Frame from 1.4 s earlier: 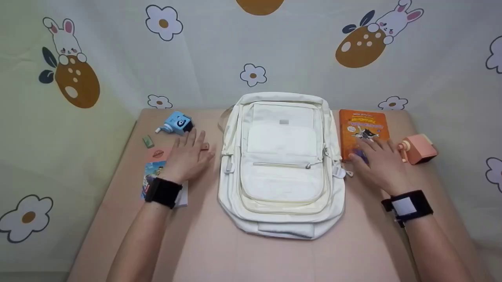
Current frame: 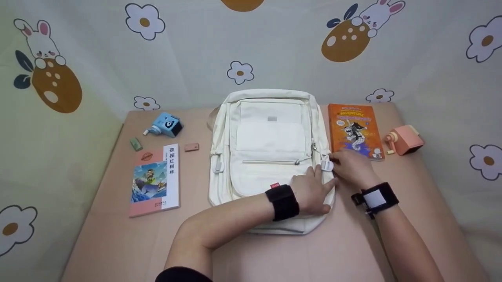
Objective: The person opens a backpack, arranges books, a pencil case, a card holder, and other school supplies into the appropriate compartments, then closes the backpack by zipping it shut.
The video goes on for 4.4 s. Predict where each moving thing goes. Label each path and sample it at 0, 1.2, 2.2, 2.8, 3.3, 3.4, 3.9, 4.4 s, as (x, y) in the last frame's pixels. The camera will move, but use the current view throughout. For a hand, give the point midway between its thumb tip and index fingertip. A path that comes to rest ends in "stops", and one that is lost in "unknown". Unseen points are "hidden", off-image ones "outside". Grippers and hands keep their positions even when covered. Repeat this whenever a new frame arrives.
right hand: (326, 164) (333, 173) (332, 176) (336, 183) (336, 187) (335, 187) (335, 189) (338, 196)

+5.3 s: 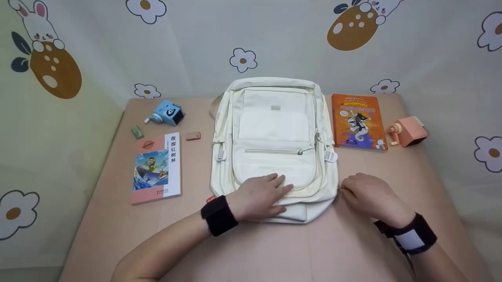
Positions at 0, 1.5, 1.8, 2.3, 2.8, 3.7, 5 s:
left hand: (286, 199) (273, 196) (258, 195) (252, 188) (252, 188) (241, 191) (239, 186)
right hand: (341, 195) (333, 206) (332, 206) (327, 206) (307, 207) (309, 203) (273, 199)

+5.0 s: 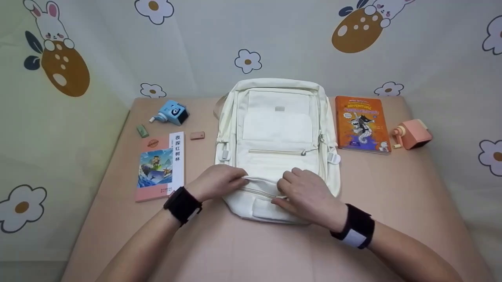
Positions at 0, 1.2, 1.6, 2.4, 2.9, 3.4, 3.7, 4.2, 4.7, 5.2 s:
left hand: (242, 185) (251, 189) (279, 213) (278, 200) (266, 202) (252, 202) (250, 201) (252, 204) (247, 205) (231, 202)
right hand: (276, 199) (309, 194) (307, 191) (308, 201) (309, 200) (308, 201) (308, 201) (291, 198) (288, 192) (289, 192)

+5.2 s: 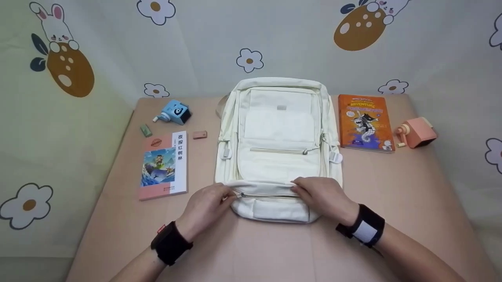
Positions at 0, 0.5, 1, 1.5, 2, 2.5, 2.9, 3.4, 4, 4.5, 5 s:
left hand: (233, 200) (236, 201) (236, 202) (215, 193) (207, 190) (212, 192) (209, 188) (207, 168) (211, 146) (212, 146) (241, 178)
right hand: (290, 191) (281, 194) (266, 193) (269, 193) (263, 197) (247, 203) (251, 198) (250, 198) (249, 199) (252, 199) (294, 199)

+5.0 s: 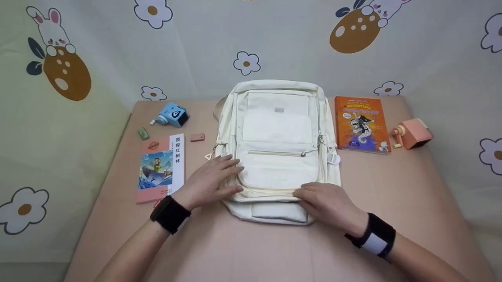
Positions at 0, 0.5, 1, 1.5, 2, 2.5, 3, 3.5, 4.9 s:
left hand: (239, 180) (237, 191) (237, 169) (237, 149) (236, 143) (239, 136) (246, 121) (245, 120) (239, 124)
right hand: (292, 201) (309, 193) (322, 161) (326, 139) (324, 122) (328, 115) (323, 107) (318, 105) (353, 130)

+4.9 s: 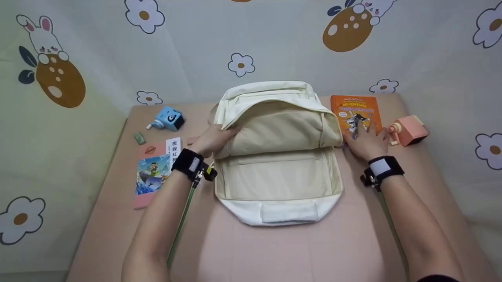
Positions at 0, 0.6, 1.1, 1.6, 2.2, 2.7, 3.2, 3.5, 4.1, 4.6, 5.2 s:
orange cartoon book: (358, 122) (357, 123) (351, 125) (352, 134) (363, 149) (362, 149) (363, 148) (363, 148) (365, 147) (365, 145) (381, 130)
right hand: (349, 129) (347, 130) (341, 133) (346, 144) (354, 161) (367, 160) (366, 166) (368, 164) (370, 162) (377, 148) (401, 135)

